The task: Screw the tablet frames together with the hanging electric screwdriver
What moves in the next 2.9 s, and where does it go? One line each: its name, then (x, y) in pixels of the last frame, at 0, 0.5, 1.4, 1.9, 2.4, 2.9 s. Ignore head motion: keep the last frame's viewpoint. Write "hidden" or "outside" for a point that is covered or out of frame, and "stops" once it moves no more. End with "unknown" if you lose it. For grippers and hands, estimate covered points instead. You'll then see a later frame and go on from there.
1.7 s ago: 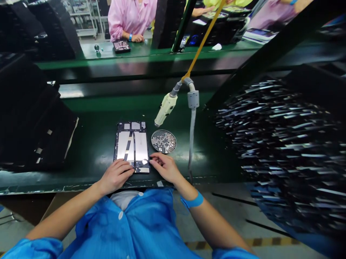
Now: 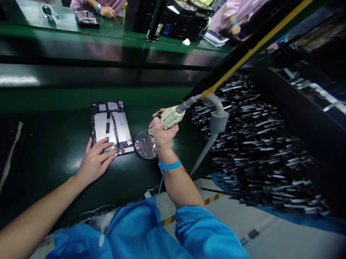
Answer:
pale green electric screwdriver: (170, 118) (169, 118) (161, 126) (154, 133) (163, 124) (161, 123)
black tablet frame with silver battery: (111, 129) (110, 129) (97, 127) (104, 128) stops

